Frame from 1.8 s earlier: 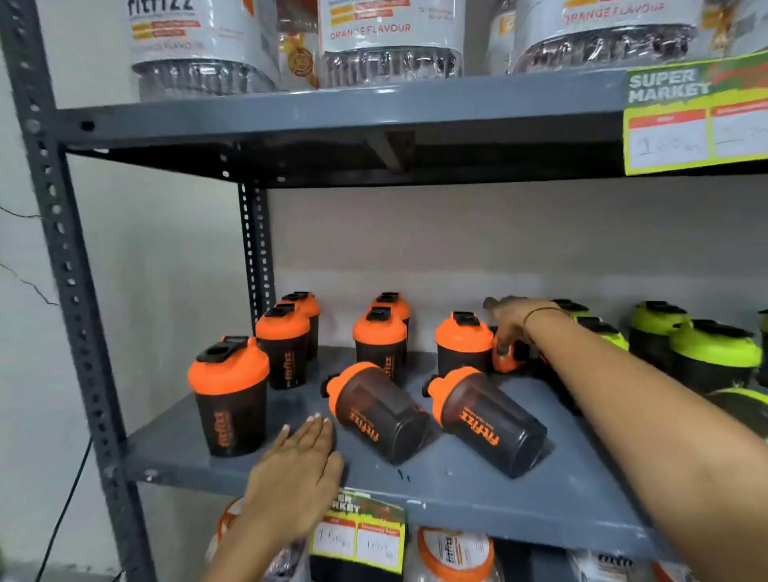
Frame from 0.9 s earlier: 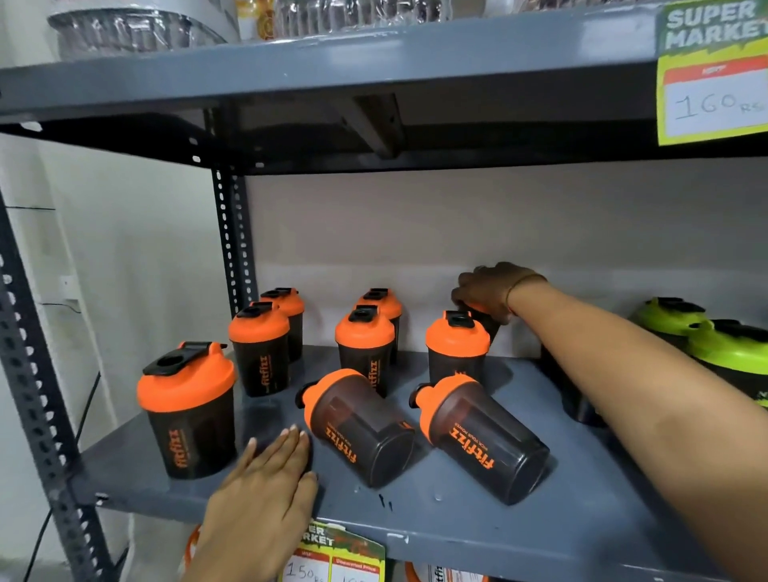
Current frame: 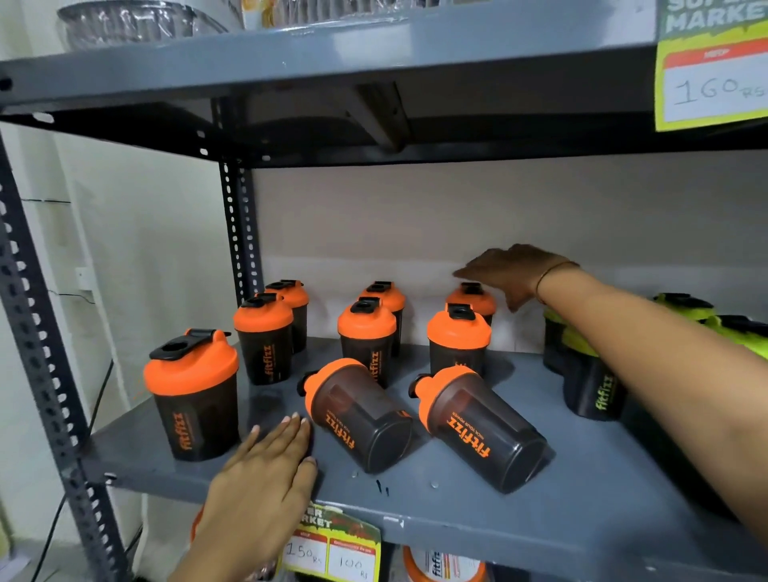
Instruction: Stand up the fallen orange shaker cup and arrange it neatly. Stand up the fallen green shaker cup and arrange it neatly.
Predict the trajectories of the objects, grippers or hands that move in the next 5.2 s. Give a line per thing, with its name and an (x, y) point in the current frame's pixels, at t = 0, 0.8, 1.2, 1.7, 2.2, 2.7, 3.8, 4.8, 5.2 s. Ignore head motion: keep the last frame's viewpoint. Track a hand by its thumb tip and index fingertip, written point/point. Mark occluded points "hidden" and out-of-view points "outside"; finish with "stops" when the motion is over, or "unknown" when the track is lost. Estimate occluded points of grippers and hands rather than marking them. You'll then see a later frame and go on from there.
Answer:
orange-lidded black shaker cup: (480, 426) (475, 429) (480, 398) (470, 424) stops
orange-lidded black shaker cup: (358, 413) (358, 413) (358, 413) (358, 413) (358, 413) (335, 393) (335, 403) stops
green-lidded black shaker cup: (756, 425) (756, 425) (756, 425) (756, 425) (756, 425) (756, 425) (756, 425) (704, 428) (690, 419)
left hand: (310, 444)/(309, 402) (308, 458)/(304, 422) (307, 459)/(305, 425) (308, 460)/(307, 428) (292, 465)/(291, 432) (287, 465)/(289, 431) (254, 455)/(270, 422) (601, 511)/(571, 460) (603, 512)/(573, 455)
right hand: (521, 301)/(461, 270) (429, 444)/(484, 429) (449, 411)/(471, 372) (443, 437)/(503, 367) (304, 364)/(331, 339) (299, 416)/(355, 390) (337, 454)/(385, 392) (737, 423)/outside (710, 406)/outside

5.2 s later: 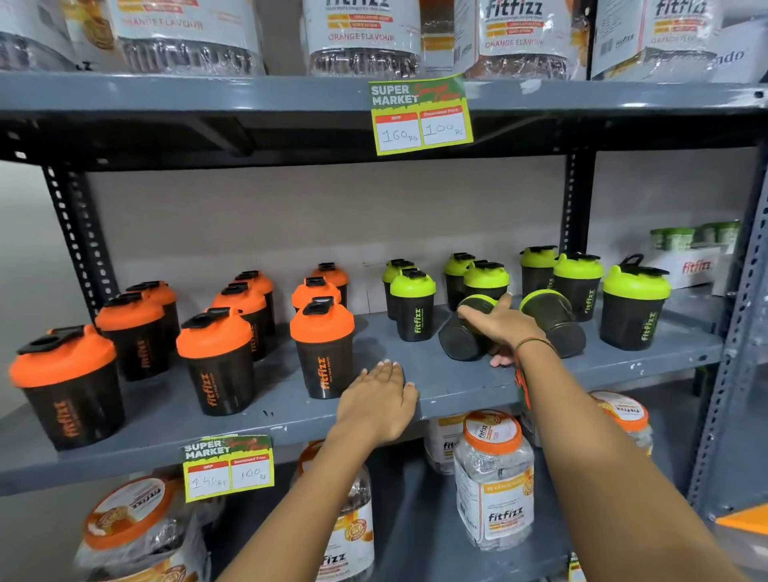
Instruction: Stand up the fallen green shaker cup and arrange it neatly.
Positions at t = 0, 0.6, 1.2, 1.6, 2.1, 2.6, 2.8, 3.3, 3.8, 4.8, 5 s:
green-lidded black shaker cup: (469, 329) (470, 318) (434, 330) stops
green-lidded black shaker cup: (553, 322) (553, 322) (553, 322) (553, 322) (549, 323) (549, 324) (549, 304) (529, 313) (530, 317) stops
left hand: (409, 381)/(396, 360) (408, 381)/(396, 361) (407, 383)/(394, 361) (407, 383)/(394, 365) (410, 375)/(397, 361) (411, 377)/(398, 362) (409, 376)/(397, 363) (410, 375)/(398, 359) (441, 368)/(396, 338) (470, 360)/(423, 334) (471, 360)/(425, 335)
right hand: (456, 308)/(506, 292) (450, 310)/(491, 310) (411, 353)/(458, 334) (413, 355)/(470, 310) (528, 301)/(569, 310) (533, 322)/(551, 326) (531, 315)/(564, 301) (495, 328)/(554, 307) (523, 340)/(558, 295) (523, 351)/(525, 304) (523, 350)/(525, 306)

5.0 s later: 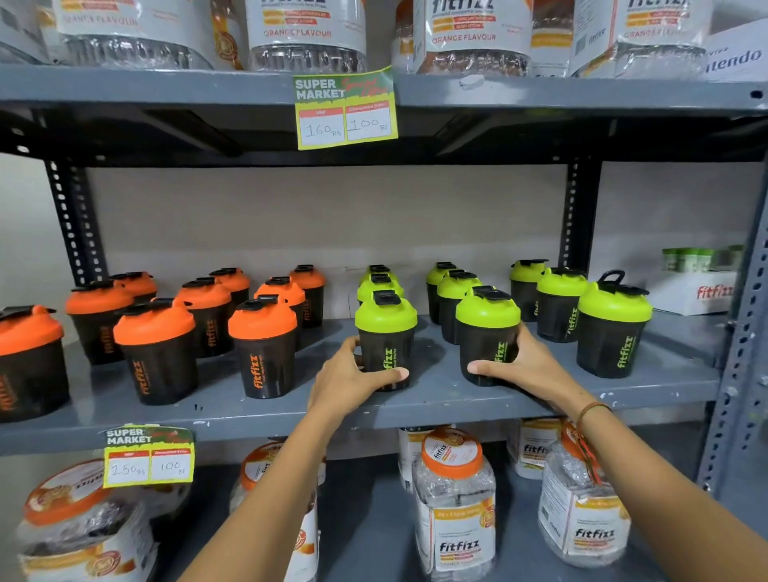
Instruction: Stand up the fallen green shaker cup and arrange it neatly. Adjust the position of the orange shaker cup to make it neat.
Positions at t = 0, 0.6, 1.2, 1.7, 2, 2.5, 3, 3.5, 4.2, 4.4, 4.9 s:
orange-lidded black shaker cup: (281, 296) (281, 296) (281, 296) (281, 296) (281, 296) (281, 296) (281, 296) (281, 296) (288, 309) (280, 306) (303, 309)
left hand: (410, 371)/(374, 342) (525, 383)/(459, 322) (517, 370)/(465, 349) (504, 376)/(452, 330) (339, 395)/(332, 366) (174, 374)/(113, 340) (174, 370)/(149, 356) (161, 407)/(156, 361) (135, 387)/(155, 377) (138, 386)/(162, 368) (142, 384)/(166, 362)
right hand: (470, 366)/(491, 320) (603, 326)/(669, 310) (590, 352)/(613, 338) (615, 322)/(656, 316) unknown

